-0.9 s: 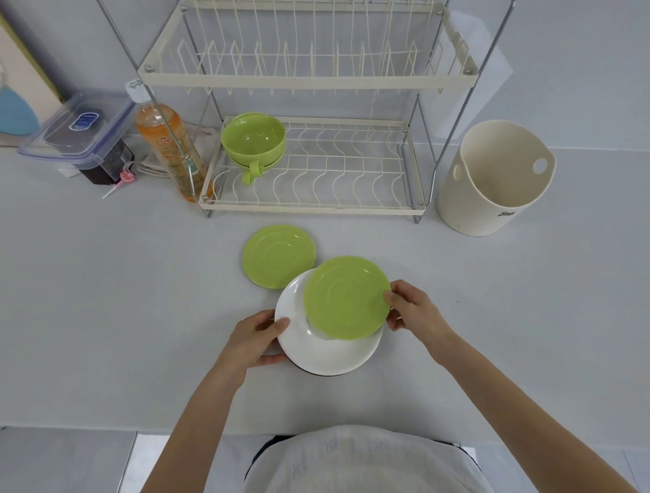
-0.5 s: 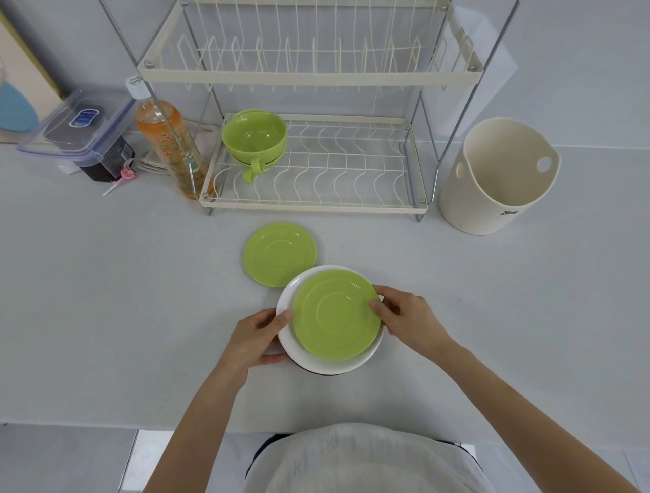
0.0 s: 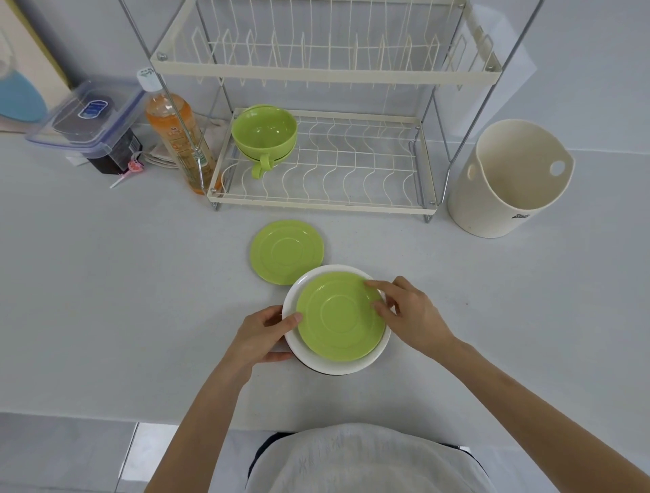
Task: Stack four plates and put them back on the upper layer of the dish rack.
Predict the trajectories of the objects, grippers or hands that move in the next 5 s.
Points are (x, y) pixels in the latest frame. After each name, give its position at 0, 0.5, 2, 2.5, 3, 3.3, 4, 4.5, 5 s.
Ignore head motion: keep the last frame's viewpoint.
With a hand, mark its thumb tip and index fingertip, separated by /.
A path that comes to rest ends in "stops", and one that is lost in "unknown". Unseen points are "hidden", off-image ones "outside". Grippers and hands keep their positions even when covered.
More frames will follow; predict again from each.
green saucer: (286, 251) (286, 251) (334, 317) (336, 318) (352, 289) (374, 205) outside outside (401, 18)
white plate: (337, 319) (338, 320) (336, 319) (336, 318) (349, 290) (369, 208) outside outside (397, 27)
left hand: (300, 310)/(299, 305) (299, 311)/(299, 305) (295, 305)/(301, 307) (301, 310)/(304, 310) (311, 280)/(316, 281) (318, 200)/(325, 198) outside outside outside/(359, 2)
right hand: (370, 294)/(362, 275) (314, 250)/(320, 254) (370, 305)/(370, 282) (365, 314)/(366, 309) (386, 282)/(385, 277) (420, 197)/(416, 199) outside outside (436, 25)/(438, 35)

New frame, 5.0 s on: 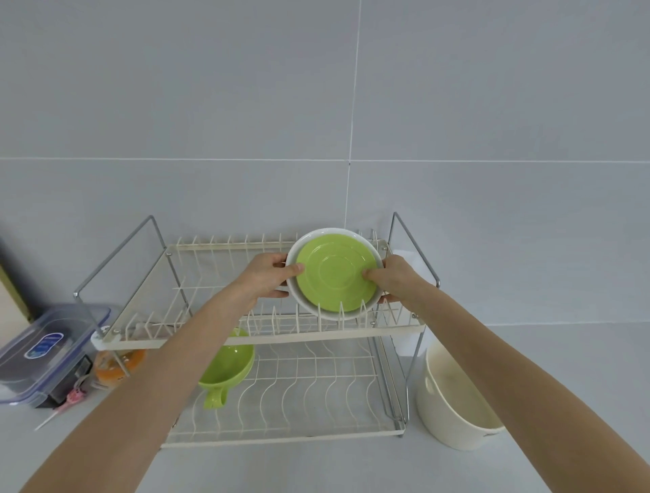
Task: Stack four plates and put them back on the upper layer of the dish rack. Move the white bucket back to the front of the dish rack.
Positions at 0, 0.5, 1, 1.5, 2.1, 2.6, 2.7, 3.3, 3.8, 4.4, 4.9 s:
white plastic bucket: (459, 398) (459, 398) (459, 398) (459, 398) (459, 398) (473, 388) (473, 389) (502, 427) outside outside outside
left hand: (304, 266)/(301, 260) (313, 253)/(295, 219) (399, 271)/(381, 206) (507, 340)/(485, 276) (480, 411)/(447, 358) (464, 409)/(440, 373) (465, 412)/(444, 373) (473, 444)/(459, 398) outside/(392, 484) outside outside/(263, 475)
right hand: (365, 274)/(370, 274) (359, 264)/(374, 226) (434, 282)/(437, 224) (524, 344)/(524, 285) (520, 383)/(522, 337) (505, 378)/(508, 350) (508, 378)/(505, 352) (557, 430)/(542, 387) outside/(521, 467) outside/(382, 465) outside/(375, 446)

